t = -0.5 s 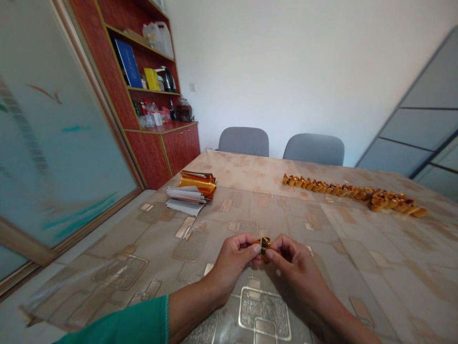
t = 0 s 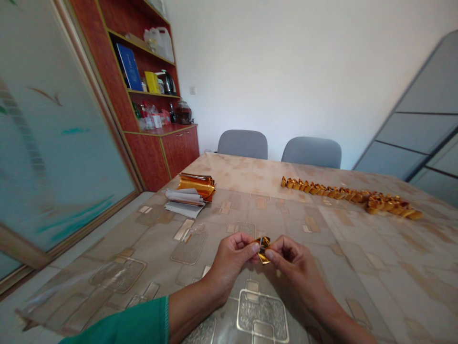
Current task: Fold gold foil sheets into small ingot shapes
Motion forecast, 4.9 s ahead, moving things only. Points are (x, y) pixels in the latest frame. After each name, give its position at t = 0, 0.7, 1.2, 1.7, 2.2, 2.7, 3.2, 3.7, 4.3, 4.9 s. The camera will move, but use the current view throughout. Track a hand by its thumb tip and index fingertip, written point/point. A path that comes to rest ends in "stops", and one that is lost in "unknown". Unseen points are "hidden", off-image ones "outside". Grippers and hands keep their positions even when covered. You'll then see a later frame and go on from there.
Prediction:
folded gold foil ingot: (263, 249) (264, 246) (268, 247) (266, 246) (267, 248) (269, 261) (269, 275) (275, 271) (268, 271) (265, 265)
left hand: (265, 245)/(255, 249) (264, 246)/(255, 250) (267, 246)/(259, 245) (265, 244)/(257, 248) (268, 247)/(261, 251) (270, 254)/(259, 257) (269, 261)/(262, 263) (268, 262)/(265, 263) (264, 257)/(257, 249) (261, 255)/(261, 249)
right hand: (265, 249)/(273, 261) (258, 254)/(261, 262) (267, 245)/(272, 254) (265, 247)/(269, 253) (262, 250)/(269, 256) (276, 247)/(274, 271) (278, 260)/(266, 272) (279, 258)/(272, 269) (274, 258)/(265, 265) (273, 254)/(272, 267)

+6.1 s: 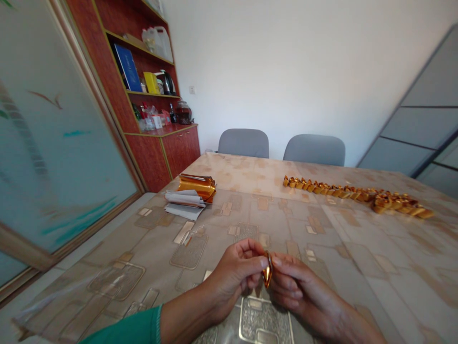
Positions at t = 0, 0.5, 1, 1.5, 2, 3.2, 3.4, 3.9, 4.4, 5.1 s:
folded gold foil ingot: (268, 272) (267, 273) (266, 277) (266, 277) (268, 269) (270, 267) (264, 273) (271, 253) (273, 268) (271, 271)
left hand: (275, 261)/(262, 255) (273, 259)/(262, 257) (272, 257)/(261, 259) (272, 274)/(260, 260) (271, 272)/(263, 254) (272, 260)/(267, 252) (272, 268)/(265, 258) (269, 267)/(263, 239) (263, 266)/(272, 242) (266, 256)/(267, 243)
right hand: (273, 259)/(287, 279) (272, 259)/(287, 283) (274, 264)/(282, 281) (272, 267)/(276, 276) (276, 259)/(276, 266) (276, 261)/(273, 269) (274, 268)/(272, 272) (279, 267)/(270, 258) (288, 269)/(281, 278) (280, 257)/(292, 288)

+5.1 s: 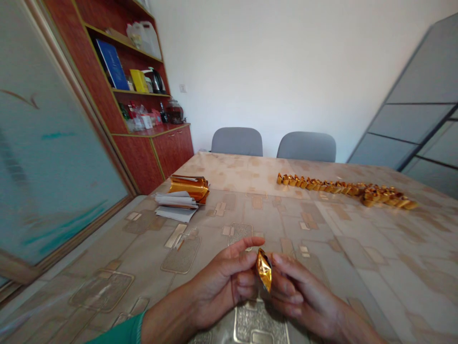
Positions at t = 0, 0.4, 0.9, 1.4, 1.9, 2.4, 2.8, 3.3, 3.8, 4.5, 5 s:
folded gold foil ingot: (264, 270) (263, 271) (256, 273) (258, 273) (253, 249) (280, 238) (361, 210) (360, 197) stops
left hand: (259, 256)/(261, 243) (259, 259)/(258, 247) (259, 270)/(256, 258) (261, 269)/(258, 259) (256, 244)/(250, 244) (264, 264)/(257, 250) (262, 273)/(260, 259) (261, 266)/(257, 256) (263, 266)/(259, 258) (265, 271)/(263, 267) unknown
right hand: (273, 256)/(285, 286) (268, 260)/(280, 282) (264, 263)/(271, 283) (264, 262)/(270, 282) (256, 266)/(257, 241) (280, 240)/(278, 242) (357, 212)/(356, 214) (355, 201)/(359, 201) (368, 205)/(374, 202) (370, 197)/(371, 199) (327, 213)/(322, 213)

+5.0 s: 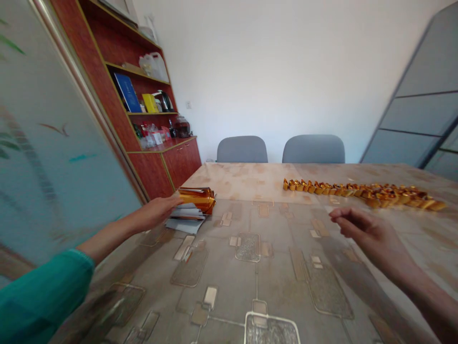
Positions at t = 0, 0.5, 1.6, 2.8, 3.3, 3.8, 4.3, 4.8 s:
gold foil sheet with white back: hidden (178, 203) (289, 235) (298, 319) (292, 301) (291, 293) stops
right hand: (336, 218)/(332, 218) (312, 238)/(310, 242) (307, 237)/(312, 241) outside/(325, 342) (330, 313)/(327, 324) (316, 293)/(329, 308) (316, 291)/(333, 309) (317, 287)/(330, 305)

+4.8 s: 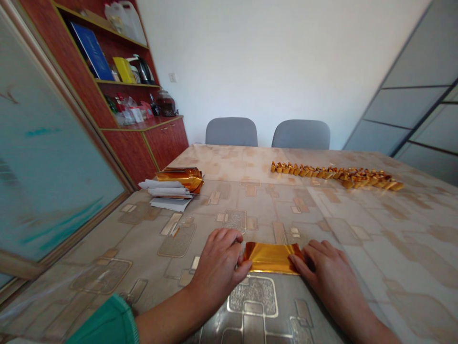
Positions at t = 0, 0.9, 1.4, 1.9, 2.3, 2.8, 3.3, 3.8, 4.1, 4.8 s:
left hand: (244, 262)/(240, 266) (273, 284)/(288, 276) (272, 284)/(292, 276) (232, 274)/(253, 274) (252, 297)/(259, 281) (248, 286)/(259, 279) (255, 267)/(254, 269) (246, 270)/(247, 275) (252, 287)/(250, 276) (247, 271)/(246, 273)
right hand: (293, 253)/(302, 266) (302, 258)/(298, 251) (312, 294)/(288, 273) (317, 301)/(295, 279) (296, 282)/(282, 281) (318, 293)/(304, 282) (266, 277)/(263, 272) (283, 278)/(277, 292) (286, 281)/(280, 294) (270, 278)/(272, 294)

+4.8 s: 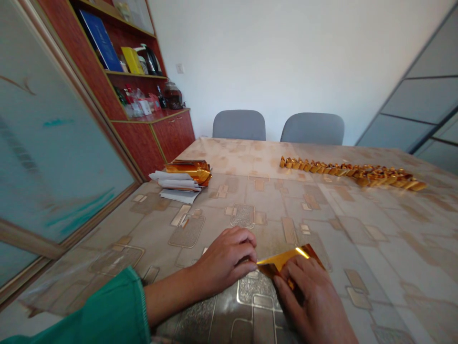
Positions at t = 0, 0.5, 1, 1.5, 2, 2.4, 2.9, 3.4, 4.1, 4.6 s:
gold foil sheet with white back: (285, 262) (285, 261) (286, 262) (286, 261) (285, 265) (286, 262) (280, 267) (267, 284) (268, 284) (270, 288)
left hand: (257, 265)/(255, 266) (254, 262)/(254, 262) (252, 263)/(253, 262) (271, 286)/(282, 271) (264, 296)/(282, 276) (264, 304)/(282, 281) (266, 264)/(266, 262) (265, 267)/(267, 263) (271, 289)/(276, 266) outside/(259, 318)
right hand: (280, 273)/(282, 288) (280, 267)/(287, 289) (278, 265)/(286, 284) (278, 264)/(284, 279) (283, 276)/(278, 271) (289, 280)/(271, 260) (284, 304)/(280, 277) (283, 271)/(273, 259) (283, 286)/(271, 258) (265, 321)/(263, 286)

